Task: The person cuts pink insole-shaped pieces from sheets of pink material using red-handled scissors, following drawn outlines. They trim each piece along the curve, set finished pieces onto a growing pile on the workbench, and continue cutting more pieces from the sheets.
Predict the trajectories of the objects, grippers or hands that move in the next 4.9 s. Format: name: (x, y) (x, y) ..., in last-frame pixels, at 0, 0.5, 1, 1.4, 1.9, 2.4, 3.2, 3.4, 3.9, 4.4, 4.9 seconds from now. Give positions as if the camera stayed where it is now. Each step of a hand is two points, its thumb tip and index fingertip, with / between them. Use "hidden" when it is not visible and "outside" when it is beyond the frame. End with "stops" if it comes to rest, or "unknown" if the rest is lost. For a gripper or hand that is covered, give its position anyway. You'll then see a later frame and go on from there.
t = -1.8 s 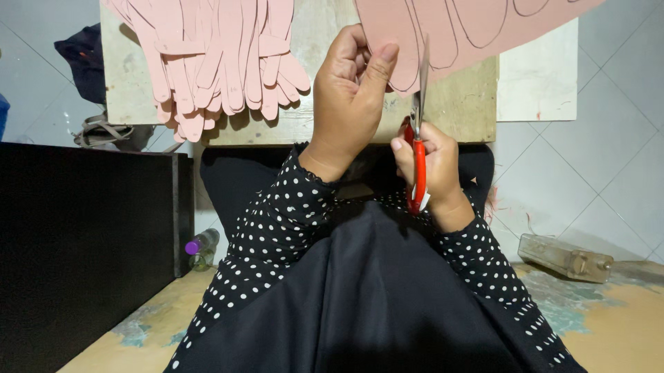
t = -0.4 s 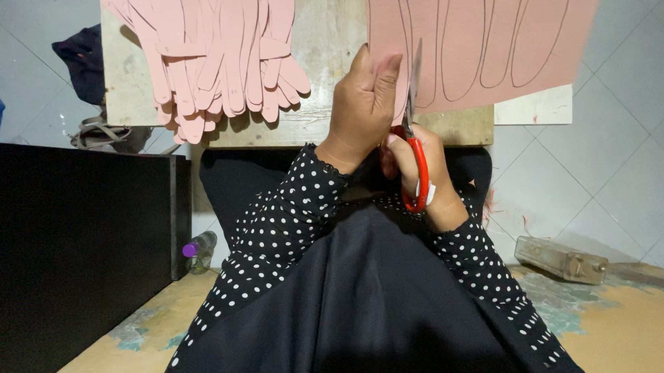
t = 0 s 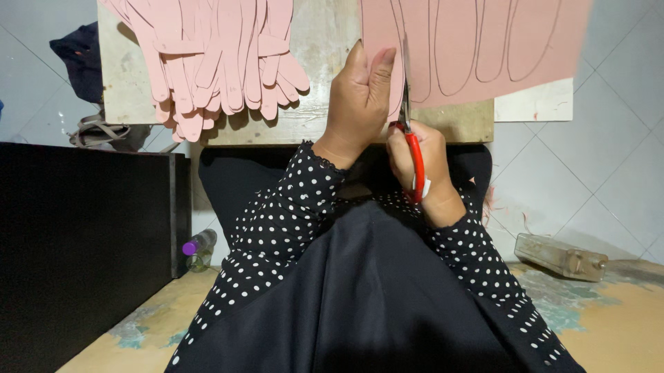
red-handled scissors: (405, 124) (387, 127) (390, 135) (401, 136) (384, 130) (397, 131) (402, 133) (397, 137) (399, 143) (407, 150) (409, 145)
pink sheet with drawn outlines: (482, 47) (450, 55) (468, 70) (481, 69) (417, 61) (473, 77) (477, 73) (464, 75) (472, 75) (485, 75) (475, 69)
pink insole-shaped piece: (384, 31) (379, 30) (388, 43) (387, 50) (365, 36) (388, 65) (389, 67) (382, 77) (387, 87) (397, 96) (394, 92)
left hand: (393, 55)/(390, 49) (379, 42)/(372, 56) (382, 49)/(375, 65) (380, 50)/(377, 67) (368, 42)/(358, 54) (381, 65)/(378, 81) (377, 55)/(379, 66) (374, 41)/(371, 38) (380, 56)/(389, 73) (388, 60)/(397, 73) (380, 54)/(386, 67)
right hand: (393, 133)/(390, 146) (374, 142)/(366, 148) (375, 146)/(364, 151) (386, 146)/(382, 157) (376, 146)/(368, 158) (386, 141)/(375, 149) (390, 137)/(383, 138) (383, 150)/(378, 144) (379, 143)/(373, 138) (376, 148)/(381, 136) (380, 147)/(384, 139)

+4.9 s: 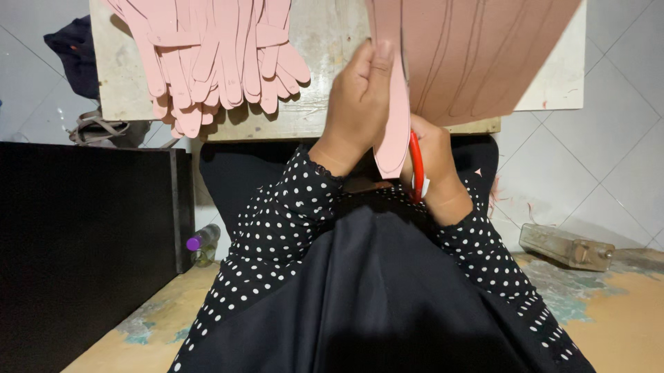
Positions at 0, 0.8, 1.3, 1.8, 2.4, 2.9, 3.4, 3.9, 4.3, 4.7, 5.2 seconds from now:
red-handled scissors: (413, 137) (412, 167) (410, 64) (411, 173) (405, 58) (420, 56) (419, 119) (421, 114) (420, 94) (419, 92) (422, 88)
pink sheet with drawn outlines: (482, 57) (465, 59) (483, 61) (476, 66) (473, 66) (492, 69) (493, 74) (498, 71) (490, 56) (486, 54) (484, 55)
pink insole-shaped piece: (397, 83) (397, 95) (404, 100) (392, 104) (402, 115) (409, 129) (406, 137) (408, 138) (387, 141) (386, 139) (372, 132)
left hand: (383, 43)/(389, 56) (384, 34)/(391, 47) (391, 44)/(396, 64) (374, 30)/(385, 34) (388, 41)/(398, 51) (401, 53)/(406, 70) (401, 40)/(413, 47) (404, 41)/(415, 42) (408, 43)/(413, 61) (407, 43)/(413, 55) (405, 40)/(410, 55)
right hand: (383, 139)/(387, 131) (386, 136)/(381, 139) (387, 132)/(389, 131) (384, 140)/(383, 131) (388, 132)/(392, 135) (391, 124)/(392, 118) (391, 125)/(395, 116) (394, 122)/(396, 119) (408, 111)/(403, 114) (407, 111)/(399, 112) (409, 107)/(410, 118)

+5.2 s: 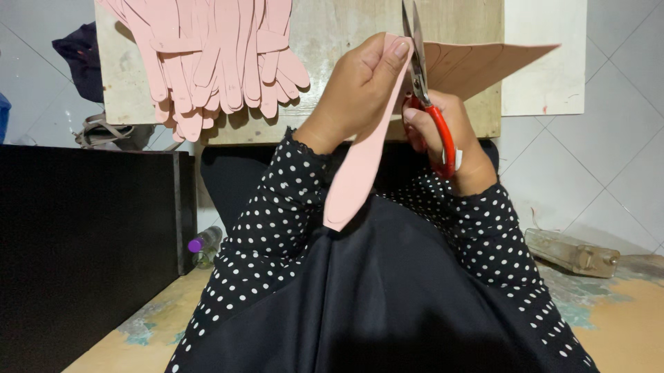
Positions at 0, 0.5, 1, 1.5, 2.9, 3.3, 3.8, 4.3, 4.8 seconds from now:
red-handled scissors: (421, 93) (428, 63) (448, 51) (449, 76) (410, 115) (408, 115) (408, 116) (404, 121) (398, 125)
pink sheet with drawn outlines: (472, 64) (471, 42) (434, 60) stops
pink insole-shaped piece: (370, 137) (349, 124) (333, 133) (377, 26) (375, 28) (381, 33) (380, 32) (379, 37) (364, 34)
left hand: (403, 46)/(408, 60) (409, 73)/(402, 59) (383, 93)/(393, 87) (383, 50)/(386, 52) (387, 56)/(383, 68) (387, 62)/(390, 65) (385, 63)/(386, 75) (382, 62)/(379, 75) (364, 44)/(369, 57)
right hand: (408, 112)/(409, 122) (416, 75)/(413, 96) (420, 79)/(419, 86) (410, 80)/(413, 85) (391, 117)/(393, 132) (393, 121)/(390, 127) (392, 123)/(396, 140) (392, 129)/(387, 136) (380, 131)/(387, 146)

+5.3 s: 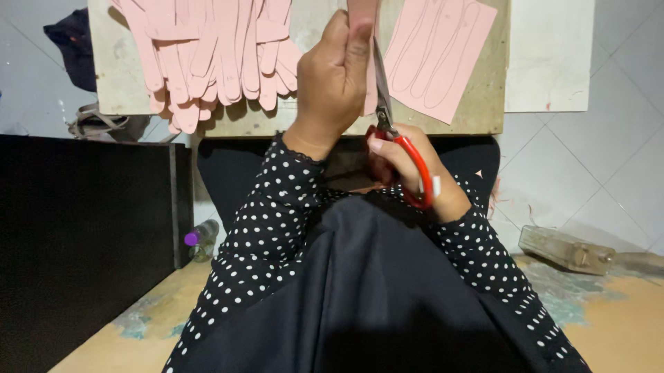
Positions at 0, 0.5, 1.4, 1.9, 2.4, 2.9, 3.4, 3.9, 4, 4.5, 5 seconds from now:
red-handled scissors: (386, 122) (394, 130) (402, 131) (394, 134) (400, 154) (406, 168) (410, 168) (407, 190) (404, 189) (407, 181) (416, 103)
pink insole-shaped piece: (363, 16) (368, 30) (380, 40) (366, 53) (380, 57) (390, 68) (381, 74) (383, 79) (383, 80) (388, 85) (389, 86)
left hand: (364, 32)/(366, 26) (368, 45)/(365, 59) (381, 57)/(383, 67) (360, 39)/(372, 48) (371, 51)/(382, 56) (381, 65)/(393, 68) (363, 43)/(381, 52) (367, 52)/(378, 53) (367, 53)/(377, 52) (375, 59)/(384, 67) (375, 58)/(391, 48)
right hand: (374, 143)/(374, 154) (375, 144)/(372, 142) (382, 136)/(377, 139) (376, 140)/(375, 147) (377, 138)/(375, 142) (382, 133)/(379, 133) (378, 135)/(378, 135) (378, 136)/(378, 139) (377, 134)/(378, 140) (381, 120)/(376, 126) (392, 107)/(383, 122)

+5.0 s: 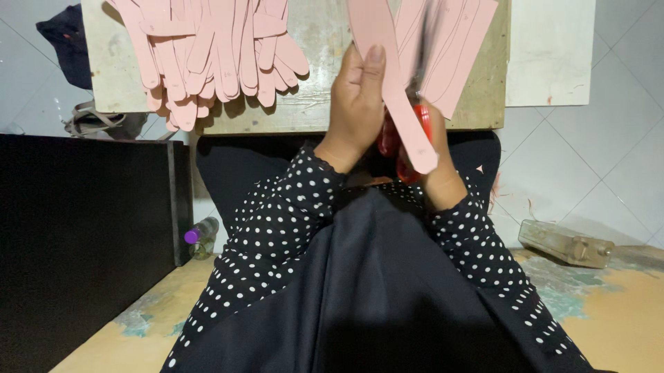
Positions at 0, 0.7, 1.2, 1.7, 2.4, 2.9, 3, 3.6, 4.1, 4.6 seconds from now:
red-handled scissors: (416, 98) (402, 121) (405, 123) (402, 122) (400, 123) (397, 125) (402, 123) (405, 122) (406, 117) (408, 111)
pink insole-shaped piece: (389, 81) (384, 107) (388, 109) (385, 108) (383, 107) (380, 106) (386, 116) (389, 126) (384, 129) (376, 138)
left hand: (375, 53)/(391, 43) (375, 58)/(388, 51) (375, 64)/(383, 51) (371, 60)/(377, 50) (370, 59)/(378, 54) (367, 61)/(377, 54) (375, 67)/(384, 53) (382, 76)/(394, 61) (380, 82)/(393, 62) (382, 90)/(396, 79)
right hand: (392, 102)/(383, 118) (378, 137)/(375, 128) (382, 140)/(383, 140) (383, 133)/(381, 140) (383, 138)/(379, 140) (382, 134)/(379, 140) (382, 133)/(382, 136) (384, 124)/(381, 123) (388, 123)/(380, 125) (395, 123)/(387, 127)

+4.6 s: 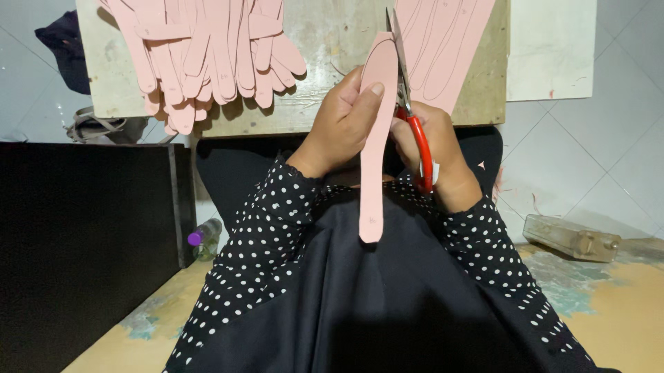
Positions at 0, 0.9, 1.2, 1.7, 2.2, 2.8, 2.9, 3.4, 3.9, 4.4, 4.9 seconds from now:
red-handled scissors: (407, 109) (405, 99) (420, 84) (402, 103) (405, 105) (391, 115) (392, 116) (395, 116) (391, 116) (390, 118) (388, 120)
pink insole-shaped piece: (376, 137) (333, 120) (347, 76) (303, 59) (303, 64) (298, 25) (299, 28) (312, 29) (335, 33) (339, 35) (346, 40)
left hand: (380, 88)/(394, 77) (344, 81)/(374, 92) (383, 86)/(395, 75) (358, 61)/(382, 63) (362, 66)/(388, 66) (354, 57)/(351, 50) (360, 59)/(351, 48) (365, 62)/(356, 51) (365, 69)/(358, 49) (368, 70)/(361, 51) (370, 83)/(367, 58)
right hand: (395, 121)/(386, 125) (394, 116)/(396, 130) (405, 92)/(401, 108) (383, 119)/(379, 119) (389, 118)/(380, 112) (375, 129)/(378, 138) (375, 131)/(377, 135) (379, 127)/(380, 136) (376, 135)/(377, 135) (375, 133)/(377, 139) (375, 138)/(375, 143)

